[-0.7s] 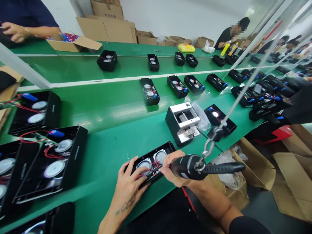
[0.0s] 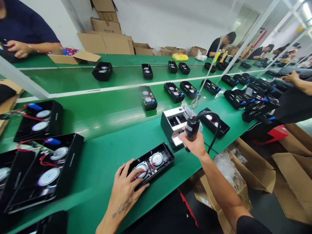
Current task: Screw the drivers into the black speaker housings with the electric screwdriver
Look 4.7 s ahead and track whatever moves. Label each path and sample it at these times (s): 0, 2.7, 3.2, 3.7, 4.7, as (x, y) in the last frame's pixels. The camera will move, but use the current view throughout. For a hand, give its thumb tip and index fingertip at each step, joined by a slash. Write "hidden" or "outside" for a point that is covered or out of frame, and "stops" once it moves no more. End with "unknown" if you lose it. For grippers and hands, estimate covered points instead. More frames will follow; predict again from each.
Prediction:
black electric screwdriver: (192, 129) (191, 155) (193, 134) stops
black speaker housing: (150, 166) (145, 168) (103, 102) (115, 103) (115, 103)
black speaker housing: (48, 172) (48, 172) (48, 172) (48, 172) (143, 178)
left hand: (147, 179)/(145, 181) (144, 180)/(142, 178) (119, 102)/(122, 103) (61, 186)/(65, 170) (128, 197)/(134, 194)
right hand: (179, 136)/(183, 131) (173, 163)/(175, 151) unknown

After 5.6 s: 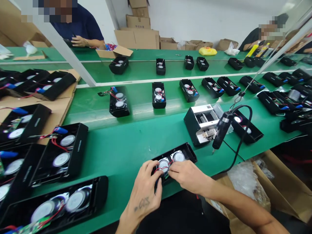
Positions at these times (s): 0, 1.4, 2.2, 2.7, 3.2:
black electric screwdriver: (222, 130) (222, 130) (220, 130) (246, 122) (245, 142)
black speaker housing: (170, 164) (173, 158) (173, 163) (176, 158) (176, 159)
left hand: (159, 176)/(164, 172) (167, 169)/(160, 170) (167, 175)/(167, 178) (167, 172)/(167, 173) (168, 172)/(168, 174)
right hand: (173, 175)/(172, 176) (168, 167)/(161, 163) (213, 136)/(220, 132) (223, 120)/(231, 117) (213, 143)/(221, 129)

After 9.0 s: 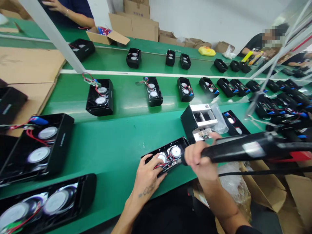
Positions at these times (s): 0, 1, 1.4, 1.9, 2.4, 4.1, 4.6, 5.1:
black electric screwdriver: (229, 150) (242, 137) (235, 145) (253, 144) (269, 143) hidden (188, 174) (219, 131)
black speaker housing: (166, 157) (172, 156) (170, 155) (168, 154) (170, 155) (168, 158) hidden hidden
left hand: (165, 168)/(164, 171) (162, 164)/(160, 166) (162, 171)/(161, 171) (164, 170)/(166, 170) (163, 167)/(163, 170) (163, 171)/(168, 169) unknown
right hand: (200, 159)/(193, 143) (214, 142)/(215, 139) (205, 150)/(212, 140) unknown

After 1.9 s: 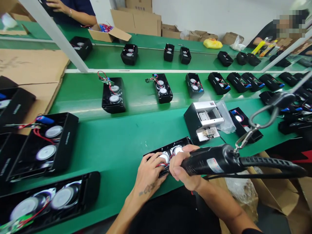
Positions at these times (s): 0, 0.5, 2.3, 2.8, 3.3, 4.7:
black electric screwdriver: (266, 148) (286, 147) hidden (189, 178) (224, 131) (224, 131)
black speaker housing: (169, 155) (171, 157) (169, 159) hidden hidden (102, 96)
black speaker housing: (163, 88) (163, 88) (163, 88) (163, 88) (163, 88) (154, 169)

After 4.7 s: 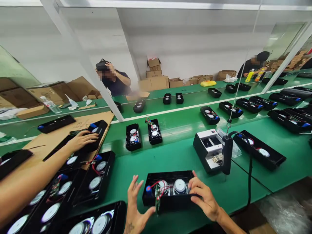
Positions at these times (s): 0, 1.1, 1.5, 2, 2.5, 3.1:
black speaker housing: (171, 190) (181, 195) (183, 197) (184, 188) (185, 190) (184, 185)
left hand: (154, 202)/(143, 183) (176, 219)/(177, 208) (175, 218)/(179, 215) (178, 212)/(180, 207) (178, 211)/(177, 212) (179, 208)/(173, 205)
right hand: (191, 195)/(190, 199) (187, 208)/(183, 212) (190, 217)/(184, 219) (183, 208)/(179, 205) (183, 208)/(179, 206) (179, 204)/(177, 196)

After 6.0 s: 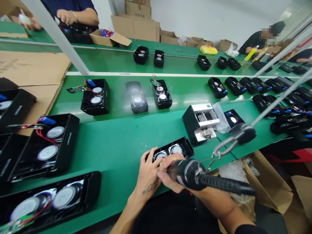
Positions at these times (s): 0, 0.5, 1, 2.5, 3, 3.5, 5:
black electric screwdriver: (186, 174) (226, 149) (229, 117) hidden hidden hidden (217, 133)
black speaker housing: (170, 154) (164, 154) (159, 159) (157, 161) (158, 161) (159, 158) hidden
black speaker housing: (161, 94) (161, 94) (161, 94) (161, 94) (161, 94) (161, 94) (161, 133)
left hand: (161, 167)/(169, 161) (159, 167)/(158, 168) (169, 170)/(166, 164) (168, 166)/(172, 166) (168, 167)/(170, 165) (147, 173)/(144, 172) unknown
right hand: (158, 177)/(162, 168) (195, 145)/(200, 136) (211, 121)/(217, 119) unknown

